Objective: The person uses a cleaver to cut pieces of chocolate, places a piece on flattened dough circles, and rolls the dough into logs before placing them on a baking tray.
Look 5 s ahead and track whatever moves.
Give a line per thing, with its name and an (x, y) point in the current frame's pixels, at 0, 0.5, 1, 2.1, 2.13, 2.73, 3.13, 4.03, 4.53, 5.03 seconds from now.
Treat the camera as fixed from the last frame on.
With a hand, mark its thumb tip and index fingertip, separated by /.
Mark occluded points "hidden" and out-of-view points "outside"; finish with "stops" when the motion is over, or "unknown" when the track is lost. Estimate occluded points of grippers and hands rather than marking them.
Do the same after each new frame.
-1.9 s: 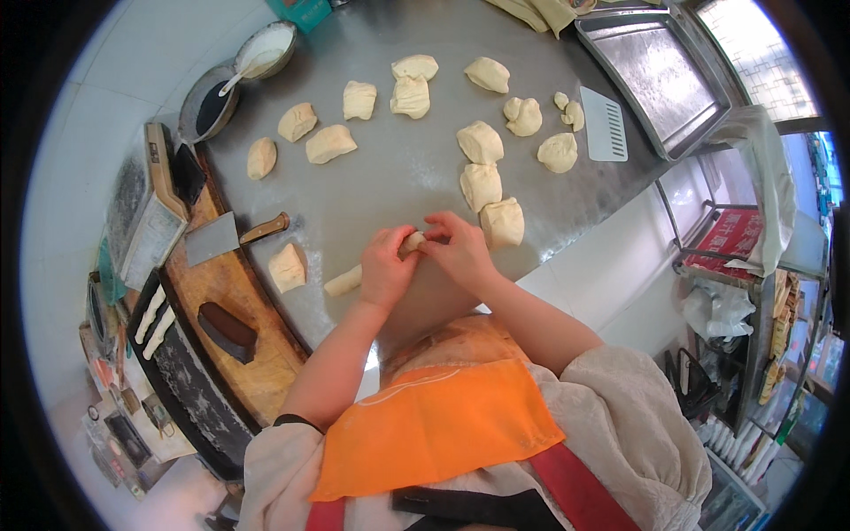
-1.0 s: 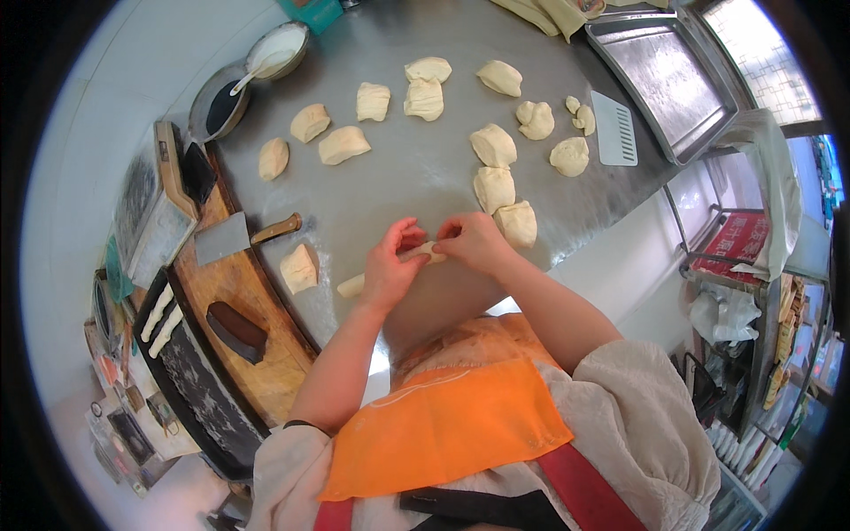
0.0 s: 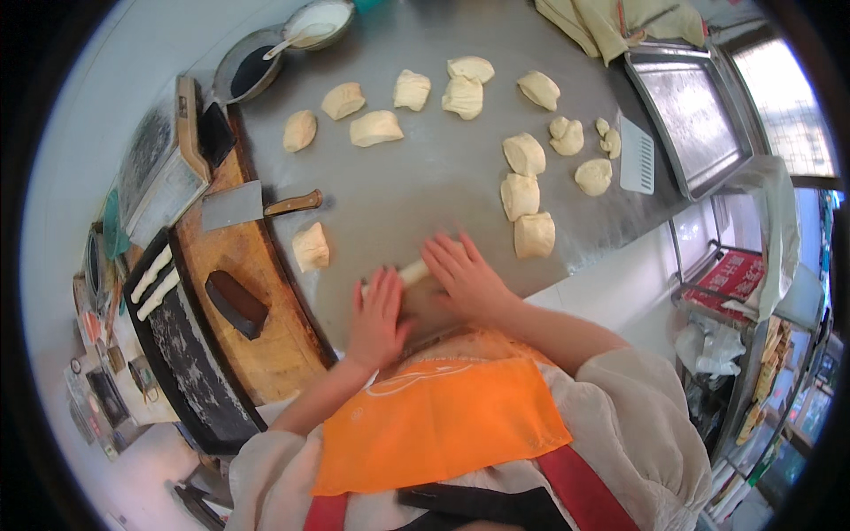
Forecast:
rolled dough log: (412, 273) (361, 279) (206, 347) (163, 323) (164, 323) (158, 327) stops
dough portion: (311, 247) (311, 247) (311, 247) (311, 247) (311, 247) (301, 248) (326, 239) (408, 178) stops
metal cup with handle: hidden hidden (141, 375) (141, 375) (141, 375) (141, 375) (141, 375) (150, 371) (145, 348) (250, 309)
yellow pastry brush: hidden hidden (141, 388) (141, 388) (141, 388) (141, 388) (141, 388) (154, 376) (151, 363) (380, 253)
left hand: (410, 319)/(395, 276) (320, 299)/(323, 279) (190, 362)/(186, 355) (164, 323)/(150, 323) (167, 322)/(151, 321) (173, 332)/(165, 322) (223, 343)/(214, 333) (165, 378)/(168, 378) (179, 380)/(183, 370) (276, 362)/(286, 354)
right hand: (436, 298)/(427, 254) (403, 266)/(394, 250) (221, 340)/(210, 324) (178, 318)/(167, 309) (178, 318)/(167, 309) (311, 261)/(305, 243) (338, 245)/(323, 230) (388, 234)/(378, 211) (214, 357)/(174, 344) (383, 221)/(382, 219)

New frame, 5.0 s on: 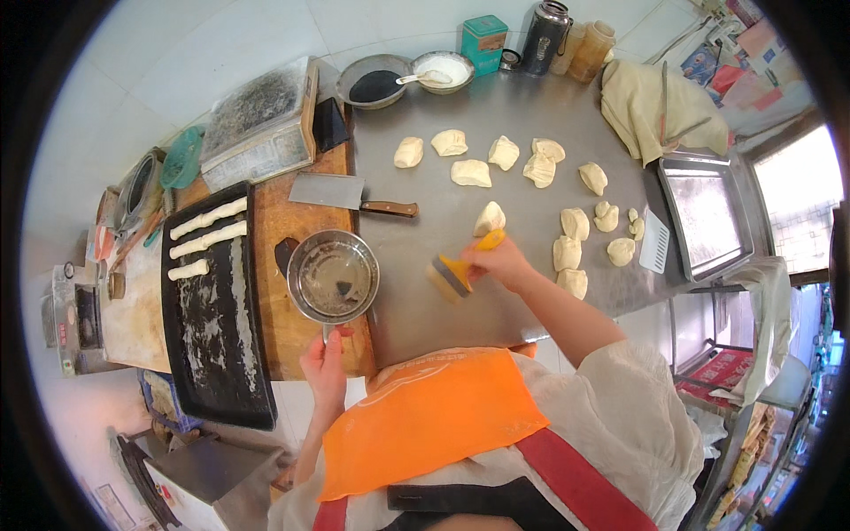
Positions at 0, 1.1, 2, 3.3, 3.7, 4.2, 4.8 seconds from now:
dough portion: (490, 219) (490, 219) (490, 219) (440, 264) (442, 272) stops
metal cup with handle: (332, 276) (471, 256) (662, 247) stops
yellow pastry brush: (466, 263) (542, 260) (685, 252) stops
left hand: (334, 333)/(344, 330) (451, 302)/(454, 309) (449, 265)/(442, 243) (428, 287)/(419, 261) (443, 283)/(425, 245) (439, 328)/(434, 291) (436, 305)/(427, 265)
right hand: (464, 244)/(462, 243) (521, 262)/(528, 242) (518, 237)/(540, 200) (431, 313)/(428, 266) (448, 308)/(449, 260) (453, 335)/(449, 288) (438, 307)/(441, 262)

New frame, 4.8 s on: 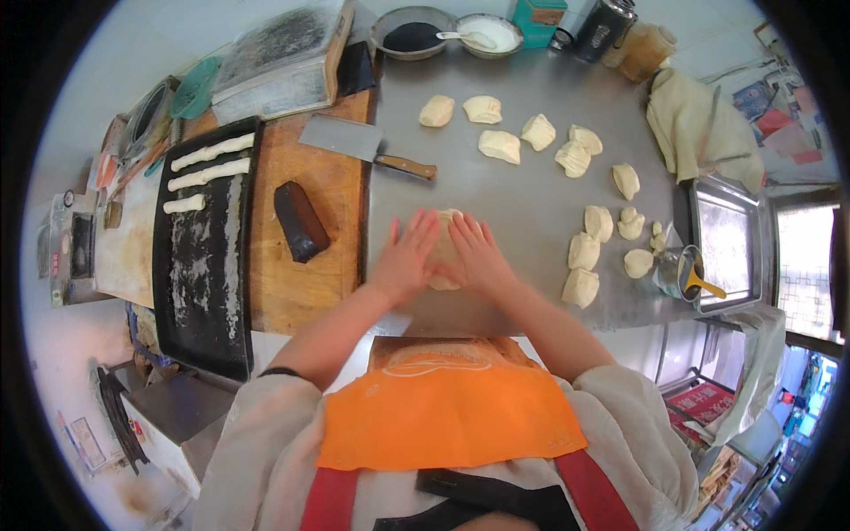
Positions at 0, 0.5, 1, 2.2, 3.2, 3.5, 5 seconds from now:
cleaver with wooden handle: (359, 143) (360, 141) (310, 227) (296, 218) (315, 225) (319, 229) (357, 151)
dark chocolate block: (300, 222) (300, 222) (312, 233) (308, 237) (311, 233) (310, 234) (301, 221)
pair of chocolate slices: hidden hidden hidden (312, 208) (312, 208) (312, 208) (466, 241)
left hand: (438, 278)/(437, 234) (304, 234)/(280, 208) (294, 197)/(286, 188) (297, 193)/(296, 183) (294, 195)/(283, 186) (289, 194)/(280, 186) (442, 241)/(441, 219)
right hand: (440, 280)/(451, 233) (395, 187)/(393, 151) (328, 298)/(341, 284) (324, 290)/(328, 282) (341, 288)/(349, 284) (343, 291)/(354, 287) (482, 247)/(482, 230)

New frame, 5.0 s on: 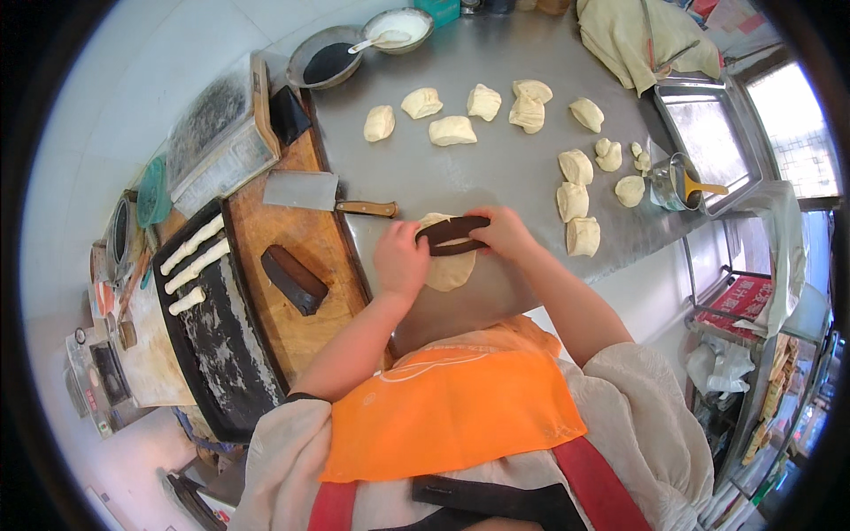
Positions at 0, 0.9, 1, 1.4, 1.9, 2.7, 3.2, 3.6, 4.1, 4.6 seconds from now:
dough portion: (448, 262) (438, 252) (440, 253) (439, 252) (441, 253) (431, 247) stops
cleaver with wooden handle: (319, 194) (319, 194) (319, 194) (319, 194) (319, 194) (319, 198) (297, 274) (301, 279) (295, 200) (301, 196)
pair of chocolate slices: (453, 235) (436, 240) (435, 237) (437, 243) (441, 249) (432, 244) stops
thin chocolate strip: hidden hidden hidden hidden hidden hidden hidden (306, 272) (308, 273) (368, 262)
left hand: (430, 244)/(422, 224) (443, 293)/(434, 251) (450, 296)/(445, 255) (435, 284)/(422, 245) (443, 314)/(437, 275) (276, 278)/(253, 266) (278, 258)/(267, 245) (277, 262)/(266, 248) (281, 246)/(281, 240) (349, 260)/(350, 253)
right hand: (471, 235)/(464, 218) (452, 265)/(440, 239) (451, 273)/(444, 242) (444, 286)/(435, 250) (460, 299)/(457, 262) (347, 250)/(341, 222) (343, 319)/(342, 310) (346, 323)/(345, 314) (342, 231)/(338, 220) (373, 276)/(367, 260)

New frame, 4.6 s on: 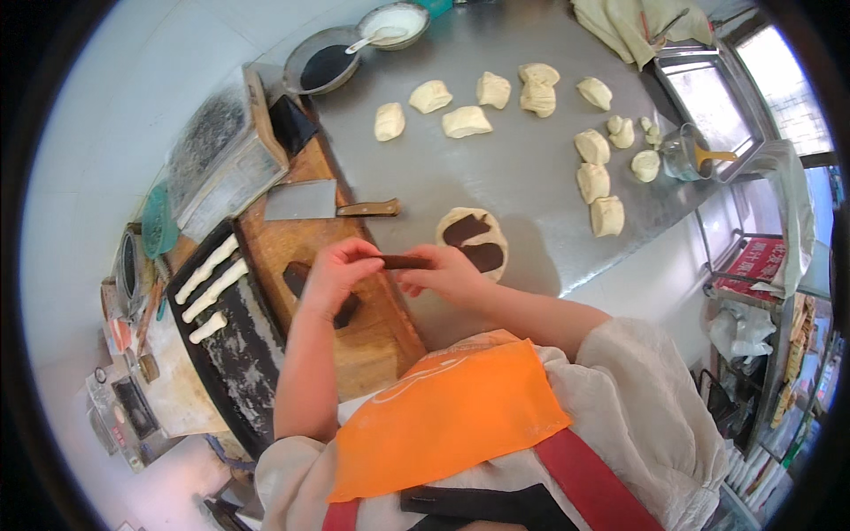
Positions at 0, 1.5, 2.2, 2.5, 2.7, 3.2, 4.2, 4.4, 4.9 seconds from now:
dough portion: (473, 244) (470, 240) (461, 188) (496, 238) (486, 240) (477, 263) (495, 240) (498, 243) (487, 237)
thin chocolate strip: (398, 263) (475, 241) hidden hidden hidden hidden hidden hidden hidden
left hand: (380, 262)/(380, 255) (446, 275)/(440, 270) (472, 220)/(452, 179) (500, 251)/(505, 229) (504, 260)/(496, 233) (499, 285)/(492, 269) (516, 260)/(499, 238) (514, 271)/(500, 253) (515, 272)/(505, 256)
right hand: (407, 277)/(398, 260) (461, 293)/(450, 266) (517, 225)/(520, 204) (488, 230)/(479, 191) (471, 246)/(461, 199) (460, 262)/(451, 230) (461, 239)/(467, 225) (473, 231)/(473, 217) (480, 217)/(456, 172)

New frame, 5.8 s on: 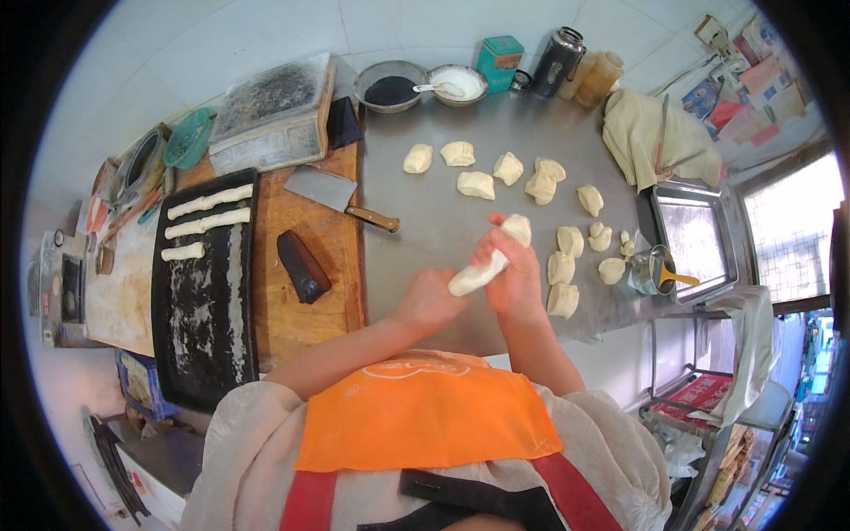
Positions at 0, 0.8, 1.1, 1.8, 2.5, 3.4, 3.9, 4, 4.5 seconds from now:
dough portion: (491, 260) (465, 263) (458, 310) (454, 271) (459, 318) (222, 249) (231, 245) stops
left hand: (471, 300)/(463, 288) (452, 256)/(439, 226) (460, 334)/(461, 298) (477, 275)/(464, 242) (444, 354)/(446, 315) (193, 257)/(195, 253) (216, 258)/(211, 248) (206, 257)/(205, 242) (214, 259)/(214, 243)
right hand: (493, 230)/(491, 226) (498, 249)/(504, 237) (463, 327)/(465, 297) (459, 286)/(458, 249) (481, 351)/(478, 314) (249, 256)/(244, 238) (259, 240)/(248, 229) (259, 242)/(249, 230) (263, 251)/(260, 241)

